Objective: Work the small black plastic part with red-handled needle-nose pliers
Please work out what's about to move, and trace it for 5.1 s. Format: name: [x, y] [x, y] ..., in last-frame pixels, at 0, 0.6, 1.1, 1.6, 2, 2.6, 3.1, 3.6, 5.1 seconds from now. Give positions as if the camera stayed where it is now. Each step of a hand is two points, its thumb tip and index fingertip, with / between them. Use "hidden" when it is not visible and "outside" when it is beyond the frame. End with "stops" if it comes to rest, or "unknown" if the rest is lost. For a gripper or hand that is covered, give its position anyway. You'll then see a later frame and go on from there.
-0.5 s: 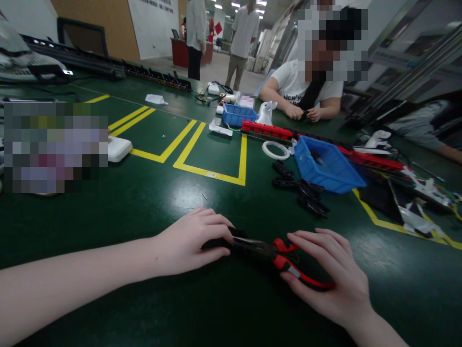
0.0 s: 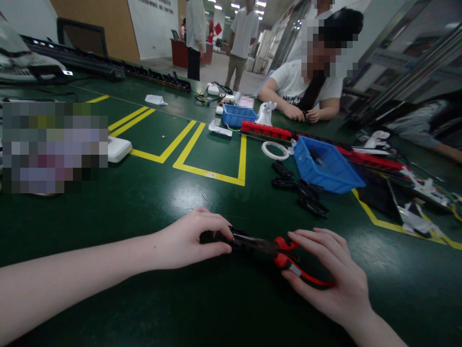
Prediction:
red-handled needle-nose pliers: [279, 254] [279, 253] [279, 256] [279, 257] [279, 258] [276, 259] [274, 260] stops
left hand: [228, 247]/[234, 245] [230, 245]/[235, 244] [230, 248]/[234, 245] [230, 244]/[235, 242] [229, 245]/[235, 242] [228, 253]/[236, 247] [226, 256]/[233, 248] [229, 254]/[232, 248] [229, 257]/[232, 251]
right hand: [286, 259]/[290, 235] [287, 260]/[288, 236] [287, 262]/[288, 239] [287, 263]/[288, 239] [287, 263]/[289, 240] [284, 267]/[285, 241] [282, 267]/[283, 242] [282, 267]/[281, 240] [279, 270]/[276, 239]

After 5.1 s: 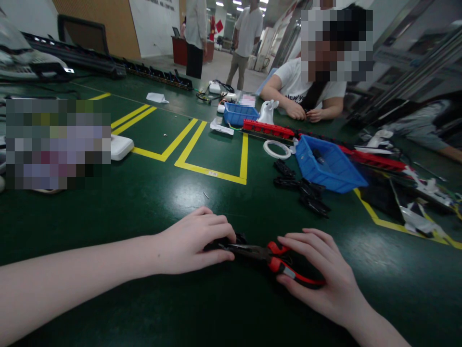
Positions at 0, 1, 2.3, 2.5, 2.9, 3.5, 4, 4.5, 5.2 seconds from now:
red-handled needle-nose pliers: [273, 257] [273, 258] [282, 257] [286, 251] [280, 243] [277, 242] [275, 239] [279, 239] [279, 239]
small black plastic part: [227, 243] [229, 245] [229, 245] [231, 246] [231, 246] [231, 244] [231, 246] [231, 241] [233, 220]
small metal pin: hidden hidden hidden [240, 252] [242, 250] [244, 247] [244, 247] [243, 240] [240, 231]
left hand: [232, 255]/[234, 249] [231, 258]/[233, 250] [231, 255]/[233, 250] [230, 251]/[235, 248] [227, 253]/[230, 247] [226, 255]/[232, 240] [226, 251]/[233, 245] [234, 245]/[236, 241] [226, 209]/[226, 220]
right hand: [281, 268]/[278, 238] [280, 268]/[275, 239] [288, 264]/[291, 240] [291, 257]/[296, 234] [284, 250]/[289, 228] [280, 253]/[282, 228] [278, 251]/[280, 224] stops

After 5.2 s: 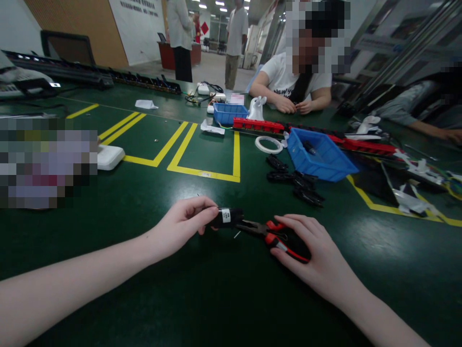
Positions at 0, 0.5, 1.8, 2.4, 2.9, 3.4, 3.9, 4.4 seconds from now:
small black plastic part: [226, 218] [217, 209] [235, 252] [226, 259] [226, 253] [224, 250] stops
left hand: [218, 208]/[220, 219] [217, 208]/[216, 210] [228, 267]/[232, 255] [230, 266]/[237, 257] [228, 259]/[229, 257] [231, 259]/[230, 261] [233, 256]/[233, 255] [228, 252]/[229, 257]
right hand: [276, 245]/[275, 218] [248, 241]/[233, 230] [268, 237]/[264, 244] [243, 250]/[239, 258] [239, 253]/[235, 259] [241, 259]/[237, 267] [245, 255]/[240, 263] [240, 256]/[236, 262]

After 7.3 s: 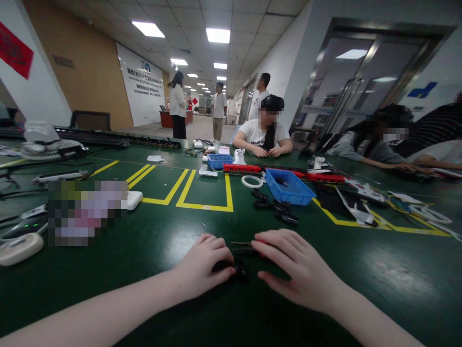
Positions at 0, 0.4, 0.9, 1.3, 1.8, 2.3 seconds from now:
red-handled needle-nose pliers: [264, 249] [264, 249] [263, 263] [268, 254] [266, 261] [265, 261]
small black plastic part: [233, 267] [232, 264] [229, 263] [227, 260] [224, 258] [223, 256]
left hand: [233, 270]/[233, 269] [229, 262]/[232, 265] [228, 261]/[231, 264] [226, 264]/[229, 261] stops

